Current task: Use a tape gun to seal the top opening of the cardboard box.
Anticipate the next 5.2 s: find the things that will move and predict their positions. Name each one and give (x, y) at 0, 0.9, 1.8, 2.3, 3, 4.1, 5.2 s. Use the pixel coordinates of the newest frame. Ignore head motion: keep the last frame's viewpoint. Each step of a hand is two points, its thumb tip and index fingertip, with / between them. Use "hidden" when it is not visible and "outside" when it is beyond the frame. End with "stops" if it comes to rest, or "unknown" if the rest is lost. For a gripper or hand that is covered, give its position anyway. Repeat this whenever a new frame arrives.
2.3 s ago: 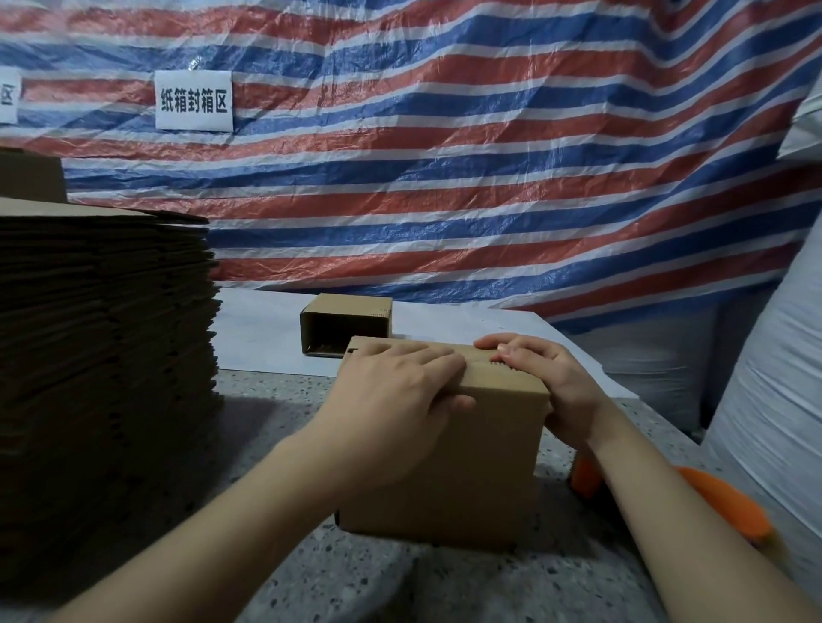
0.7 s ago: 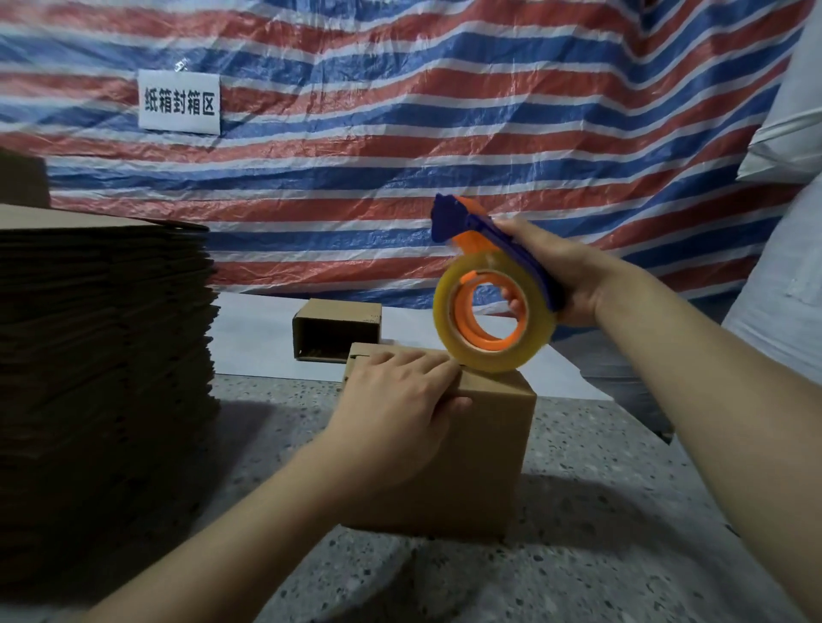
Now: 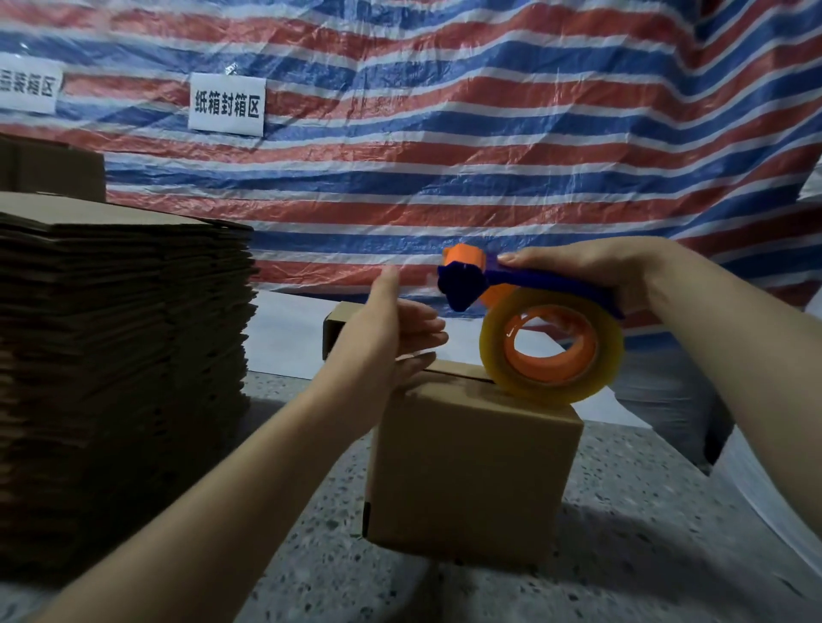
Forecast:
orange and blue tape gun: (539, 321) (527, 326) (555, 332) (549, 334) (534, 335) (642, 335) (719, 387)
left hand: (393, 270)/(437, 319) (398, 316)/(417, 319) (374, 331)/(380, 347) (371, 352)/(371, 379) (390, 366)/(402, 434) (411, 360)/(420, 378) (552, 419)/(495, 370)
right hand: (502, 263)/(510, 306) (472, 277)/(492, 307) (483, 309)/(519, 323) (468, 317)/(512, 328) (467, 325)/(505, 331) (554, 332)/(602, 341) (620, 371)/(657, 383)

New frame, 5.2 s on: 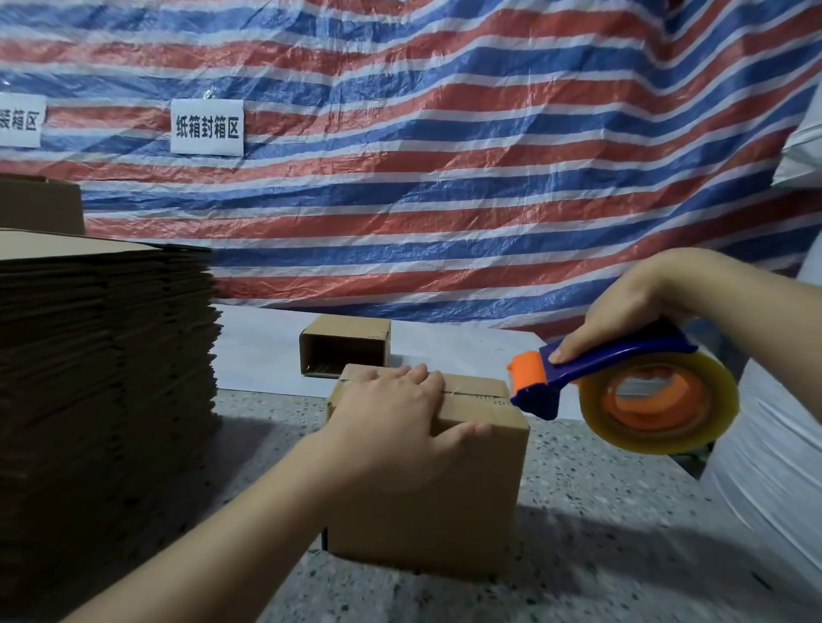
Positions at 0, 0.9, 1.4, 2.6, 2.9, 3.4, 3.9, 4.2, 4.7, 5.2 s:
small brown cardboard box: (426, 473) (422, 469) (426, 473) (423, 475) (424, 474) (421, 479) (423, 489) (425, 476) (432, 370) (438, 367)
orange and blue tape gun: (636, 383) (665, 389) (645, 489) (664, 525) stops
left hand: (489, 422)/(448, 375) (545, 438)/(509, 380) (546, 436)/(512, 400) (541, 440)/(509, 381) (530, 469)/(509, 385) (512, 461)/(504, 349) (367, 369)/(333, 332) (341, 421)/(350, 405) (369, 370)/(373, 370) (386, 351)/(396, 353)
right hand: (560, 370)/(609, 379) (587, 376)/(630, 385) (591, 481)/(645, 470) (505, 391)/(489, 415) (496, 442)/(476, 455) (494, 372)/(496, 359) (496, 429)/(523, 391) (464, 483)/(481, 482) (478, 371)/(490, 380) (473, 368)/(474, 371)

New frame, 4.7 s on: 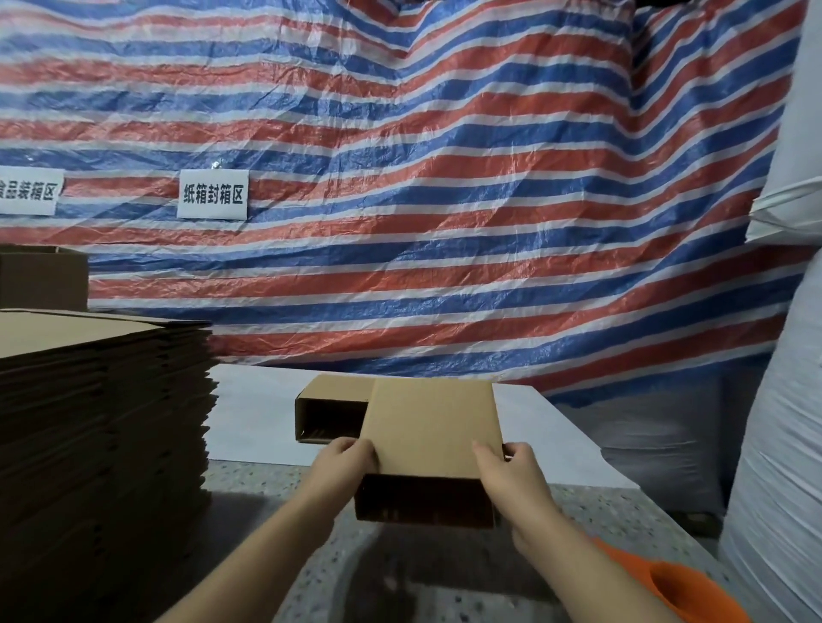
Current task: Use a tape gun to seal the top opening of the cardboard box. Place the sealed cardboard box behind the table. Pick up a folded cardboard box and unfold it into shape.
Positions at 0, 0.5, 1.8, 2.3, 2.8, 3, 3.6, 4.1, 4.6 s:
small brown cardboard box: (429, 450) (437, 434) (408, 436) stops
small brown cardboard box: (64, 330) (64, 330) (64, 330) outside (23, 330) (113, 283) (388, 378) (424, 528) (432, 531)
left hand: (365, 444)/(370, 442) (383, 417)/(393, 418) (379, 335)/(376, 370) (78, 337)/(51, 329) (38, 338)/(60, 338) (86, 225)/(64, 214) (270, 181)/(269, 203) (338, 417)/(325, 419) (325, 403)/(325, 423)
right hand: (477, 443)/(490, 451) (472, 433)/(474, 435) (466, 379)/(481, 385) (414, 326)/(436, 360) (377, 362)/(396, 396) (377, 313)/(394, 348) (554, 203)/(519, 262) (518, 428)/(508, 459) (516, 432)/(487, 444)

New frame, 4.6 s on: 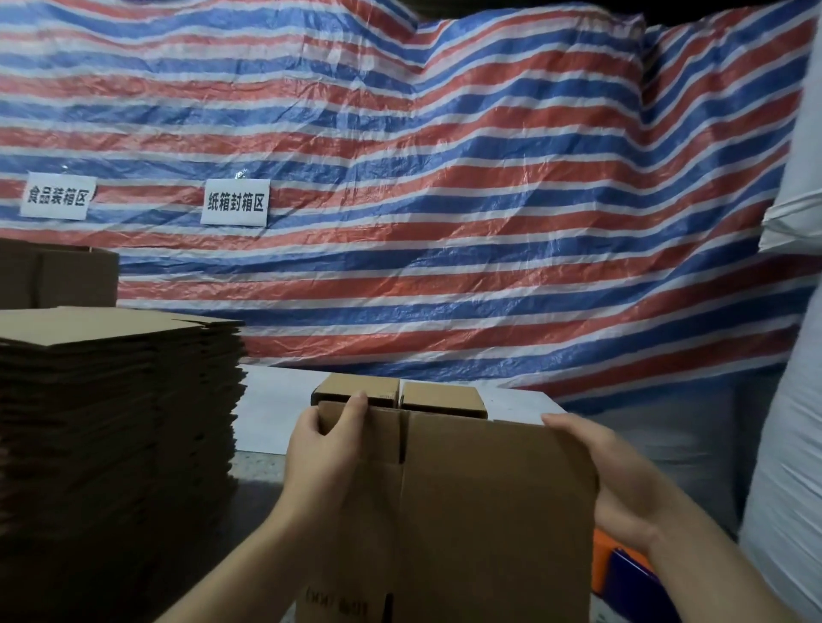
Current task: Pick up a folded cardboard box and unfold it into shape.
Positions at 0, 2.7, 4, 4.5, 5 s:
small brown cardboard box: (450, 520) (455, 537) (454, 544) (454, 557) (456, 559)
left hand: (358, 385)/(356, 405) (386, 442)/(395, 412) (387, 453)/(377, 413) (394, 455)/(397, 416) (389, 448)/(405, 457)
right hand: (538, 415)/(510, 427) (501, 457)/(484, 489) (519, 425)/(486, 441) (510, 455)/(497, 411) (514, 457)/(491, 472)

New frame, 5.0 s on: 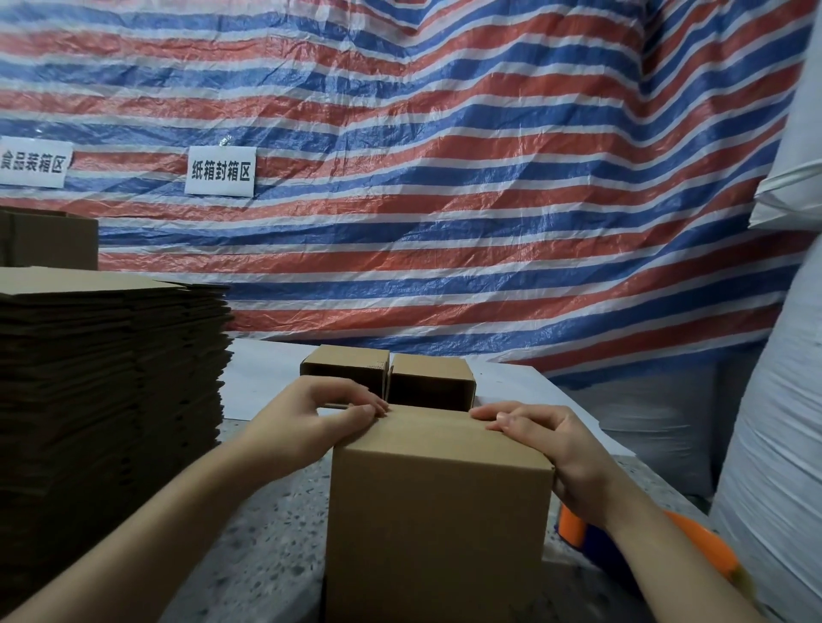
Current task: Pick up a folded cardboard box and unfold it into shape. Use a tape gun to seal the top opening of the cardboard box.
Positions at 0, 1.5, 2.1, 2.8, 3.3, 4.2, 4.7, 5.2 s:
orange and blue tape gun: (674, 550) (613, 471) (491, 357) (461, 366) (455, 368) (479, 367) (463, 370) (455, 371)
left hand: (375, 407)/(391, 415) (470, 463)/(468, 428) (471, 462)/(466, 423) (359, 340)/(380, 365) (375, 366)/(380, 368) (339, 362)/(336, 390) (346, 378)/(332, 409) (342, 393)/(317, 435)
right hand: (499, 415)/(476, 431) (584, 461)/(614, 479) (480, 289)/(488, 344) (431, 312)/(456, 351) (426, 316)/(449, 351) (431, 342)/(473, 365) (421, 349)/(465, 368) (412, 356)/(453, 374)

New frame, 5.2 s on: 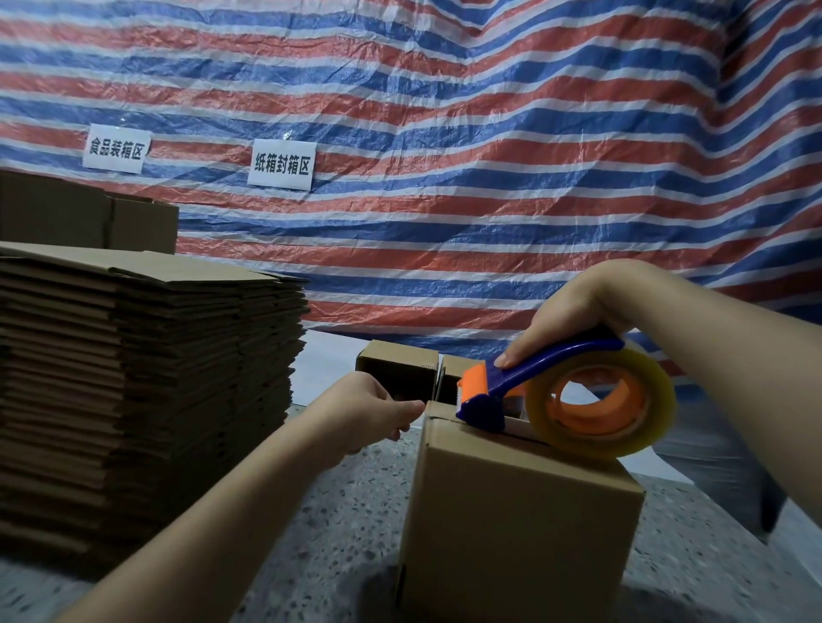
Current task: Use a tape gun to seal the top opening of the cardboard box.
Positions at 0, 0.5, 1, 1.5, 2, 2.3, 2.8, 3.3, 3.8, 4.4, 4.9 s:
orange and blue tape gun: (581, 390) (579, 395) (577, 396) (583, 395) (691, 415) (699, 428) (809, 448) (807, 466) outside (743, 577) (806, 622)
left hand: (424, 394)/(399, 432) (433, 419)/(408, 475) (405, 383)/(409, 434) (437, 416)/(451, 382) (439, 410)/(450, 378) (540, 435)/(522, 384) (549, 459)/(518, 424) (670, 533)/(622, 426) (645, 511)/(619, 444) (646, 510)/(636, 436) (652, 514)/(637, 431)
right hand: (498, 365)/(536, 386) (496, 367)/(532, 386) (498, 372)/(528, 388) (495, 368)/(540, 388) (598, 402)/(646, 410) (597, 404)/(639, 415) (695, 422)/(729, 432) (662, 425)/(710, 440) (752, 430)/(792, 451) (649, 552)/(687, 531) (669, 455)/(649, 501)

